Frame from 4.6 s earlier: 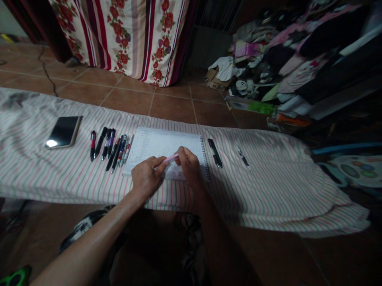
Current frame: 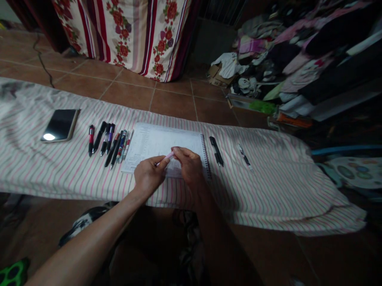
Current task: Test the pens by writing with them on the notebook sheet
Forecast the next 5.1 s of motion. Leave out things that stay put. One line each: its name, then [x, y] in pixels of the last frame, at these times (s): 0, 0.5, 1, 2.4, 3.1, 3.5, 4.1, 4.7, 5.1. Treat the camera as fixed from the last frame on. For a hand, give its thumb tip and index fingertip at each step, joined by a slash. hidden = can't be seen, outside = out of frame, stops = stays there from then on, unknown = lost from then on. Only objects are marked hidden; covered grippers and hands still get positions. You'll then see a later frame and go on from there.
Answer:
pink pen: [168, 157] [170, 156] [170, 157] [172, 157] [165, 142] [157, 133] [157, 136] [150, 141] [148, 140]
right hand: [175, 149]/[173, 150] [179, 147]/[176, 145] [180, 148]/[180, 150] [186, 143]/[183, 143] [180, 142]/[175, 141] [157, 160]/[161, 150] [159, 160]/[160, 157] [156, 163]/[156, 159] [157, 161]/[156, 156]

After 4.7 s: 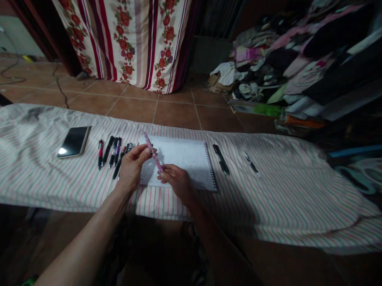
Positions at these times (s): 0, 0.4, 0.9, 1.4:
left hand: [151, 150]/[151, 146] [151, 148]/[151, 145] [159, 153]/[159, 147] [155, 151]/[157, 147]
right hand: [160, 174]/[160, 170] [161, 172]/[160, 168] [164, 167]/[161, 163] [164, 167]/[163, 165]

